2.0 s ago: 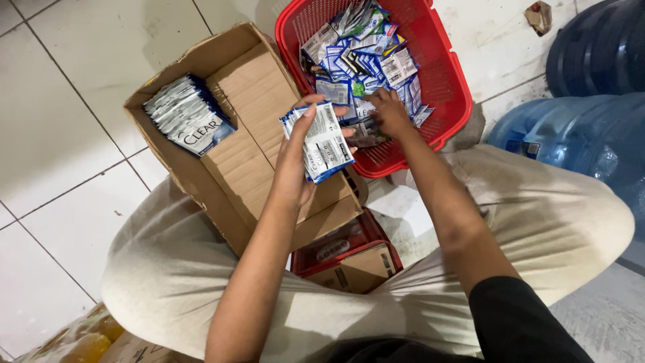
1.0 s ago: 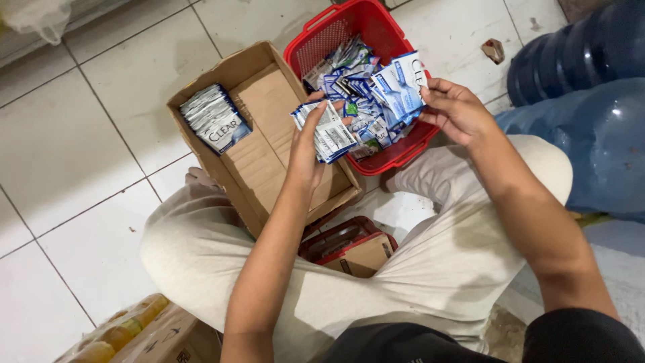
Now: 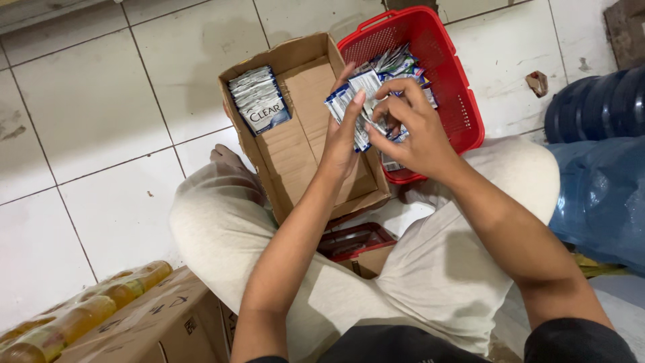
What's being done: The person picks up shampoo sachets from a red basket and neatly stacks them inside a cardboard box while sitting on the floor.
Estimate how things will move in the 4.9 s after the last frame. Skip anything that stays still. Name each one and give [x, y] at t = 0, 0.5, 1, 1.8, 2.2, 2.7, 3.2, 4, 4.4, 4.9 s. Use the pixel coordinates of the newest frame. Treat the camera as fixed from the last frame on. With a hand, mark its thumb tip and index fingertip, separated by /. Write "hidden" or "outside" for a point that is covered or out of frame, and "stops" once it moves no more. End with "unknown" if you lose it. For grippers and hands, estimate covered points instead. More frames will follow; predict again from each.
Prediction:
stack of Clear shampoo sachets: [357, 109] [367, 125] [372, 127] [357, 124] [301, 133] [286, 121] [283, 107] [286, 110] [280, 116] [262, 125]
left hand: [355, 95]/[353, 70] [364, 101]/[376, 93] [354, 99]/[379, 90] [358, 115]/[358, 97] [290, 126]/[276, 122] [281, 150]/[232, 113] [265, 132]/[244, 98] [272, 129]/[254, 94] [265, 130]/[255, 96] [387, 127]/[416, 92]
right hand: [369, 131]/[377, 117] [361, 170]/[386, 50] [370, 176]/[375, 60] [341, 176]/[362, 65] [311, 160]/[304, 123] [288, 137]/[277, 114] [280, 130]/[294, 78] [284, 131]/[295, 78] [295, 140]/[308, 83] [440, 102]/[443, 82]

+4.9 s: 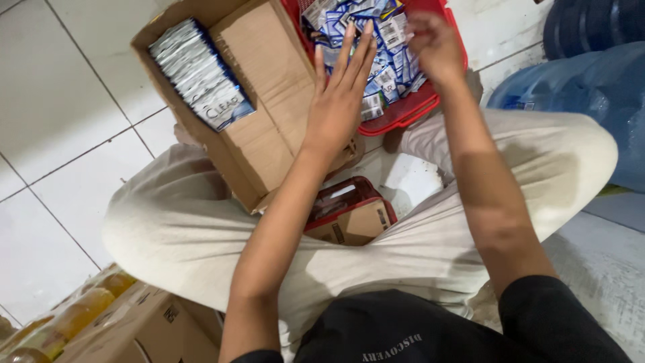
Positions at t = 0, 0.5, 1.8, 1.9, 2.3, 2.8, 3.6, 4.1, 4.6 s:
small stack of Clear shampoo sachets: hidden hidden [350, 52] [351, 55] [377, 94] [404, 81] [384, 94] [349, 67] [342, 68]
blue and white Clear sachet: hidden hidden [408, 86] [415, 71] [462, 90] [435, 78] [428, 50] hidden hidden
left hand: [343, 89]/[369, 41] [350, 85]/[360, 57] [338, 34]/[338, 24] [337, 38]/[346, 31] [363, 49]/[410, 64] [433, 77]/[428, 55] [386, 45]/[395, 47] [347, 32]/[355, 23] [340, 33]/[344, 24]
right hand: [411, 42]/[411, 17] [381, 77]/[376, 71] [426, 70]/[426, 61] [438, 59]/[435, 48] [464, 68]/[460, 60] [447, 60]/[443, 48] [453, 63]/[449, 47] [413, 76]/[405, 60] [385, 100]/[386, 92]

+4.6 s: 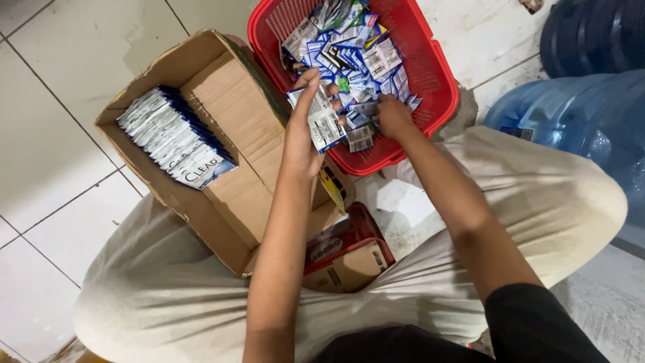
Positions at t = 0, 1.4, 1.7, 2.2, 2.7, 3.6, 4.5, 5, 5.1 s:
small stack of Clear shampoo sachets: [319, 118] [258, 147] [268, 147] [319, 142] [314, 154] [238, 181] [229, 148] stops
blue and white Clear sachet: hidden hidden [353, 122] [383, 122] hidden hidden hidden hidden hidden
left hand: [312, 85]/[318, 71] [245, 129]/[264, 116] [254, 130]/[277, 116] [299, 136]/[324, 119] [315, 149]/[323, 126] [223, 191]/[223, 181] [207, 183]/[160, 161] [227, 174]/[180, 149] [217, 172]/[174, 150]
right hand: [379, 120]/[379, 111] [348, 125]/[342, 113] [356, 119]/[354, 114] [403, 146]/[405, 123] [324, 233]/[314, 161] [250, 221]/[234, 208] [229, 176]/[216, 124] [228, 166]/[214, 124] [230, 165]/[214, 125]

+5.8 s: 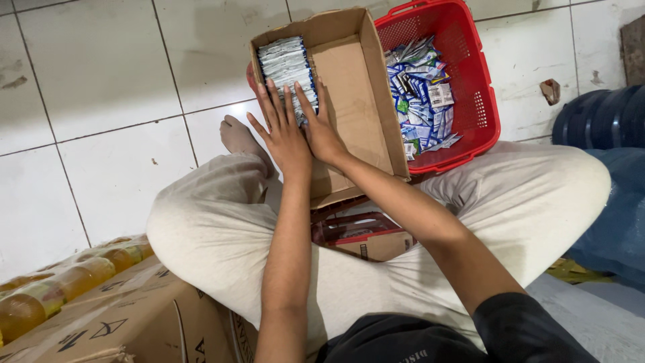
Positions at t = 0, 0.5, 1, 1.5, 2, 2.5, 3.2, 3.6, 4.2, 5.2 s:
small stack of Clear shampoo sachets: [300, 109] [298, 111] [297, 110] [293, 121] stops
bundle of Clear shampoo sachets: hidden hidden hidden hidden hidden hidden [445, 124] [428, 112] [424, 102] [424, 105]
left hand: [300, 121]/[284, 84] [291, 119]/[283, 84] [303, 125]/[284, 85] [398, 155]/[407, 117] [451, 118]/[458, 89] [438, 104]/[432, 80] [432, 96]/[439, 99] [427, 93]/[436, 87] [432, 83]/[431, 80] [443, 102]/[436, 97]
right hand: [308, 126]/[297, 83] [310, 133]/[319, 88] [308, 128]/[323, 84] [447, 103]/[478, 71] [452, 132]/[469, 111] [431, 119]/[445, 100] [461, 134]/[456, 112] [472, 113]/[466, 106] [433, 64]/[427, 38] [507, 117]/[503, 105]

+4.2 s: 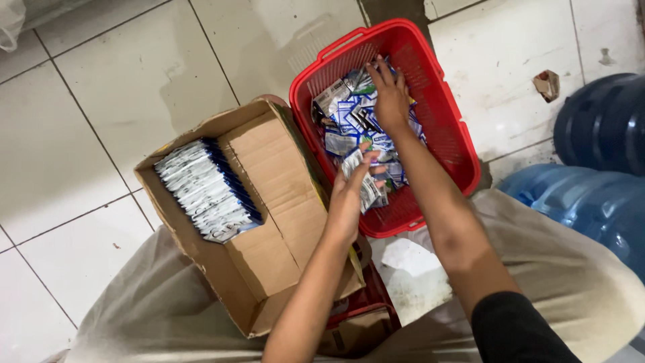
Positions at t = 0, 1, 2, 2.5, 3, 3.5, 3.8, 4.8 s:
bundle of Clear shampoo sachets: [363, 179] [362, 185] [373, 236] [375, 235] [362, 231] [371, 231] [352, 221] [370, 231]
few blue and white Clear sachets: hidden [444, 177] [422, 232] [432, 231] [429, 235] [407, 264] [457, 243] [404, 223]
left hand: [366, 160]/[370, 145] [382, 184]/[378, 168] [405, 236]/[400, 221] [405, 242]/[398, 225] [363, 214]/[381, 196] [351, 208]/[384, 191] [326, 203]/[351, 180] [345, 215]/[360, 185]
right hand: [385, 93]/[370, 65] [469, 186]/[463, 166] [424, 246]/[437, 217] [438, 235]/[434, 216] [438, 247]/[440, 223] [435, 273]/[402, 258] [454, 253]/[455, 233] [419, 247]/[413, 223]

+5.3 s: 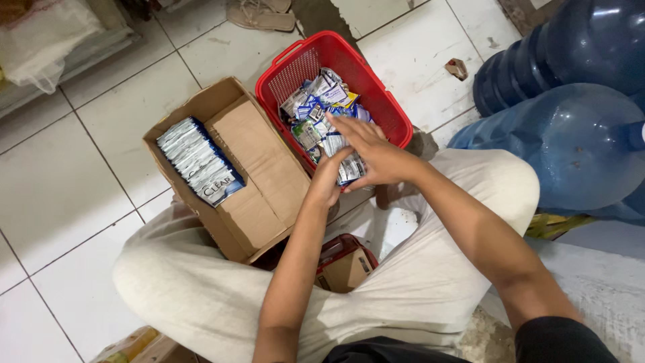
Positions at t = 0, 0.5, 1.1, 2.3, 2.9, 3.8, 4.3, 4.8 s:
bundle of Clear shampoo sachets: [344, 159] [346, 165] [344, 171] [315, 130] [309, 124] [304, 106] [294, 118] [289, 120]
left hand: [349, 148]/[352, 138] [352, 154]/[359, 149] [345, 155]/[354, 151] [319, 112]/[324, 114] [313, 109]/[316, 107] [307, 90]/[321, 92] [299, 109]/[301, 102] [294, 110]/[294, 102]
right hand: [346, 193]/[331, 115] [348, 192]/[324, 128] [351, 196]/[320, 134] [344, 96]/[344, 83] [318, 88]/[319, 85] [317, 108]/[311, 98] [347, 84]/[344, 78] [329, 130]/[314, 120]

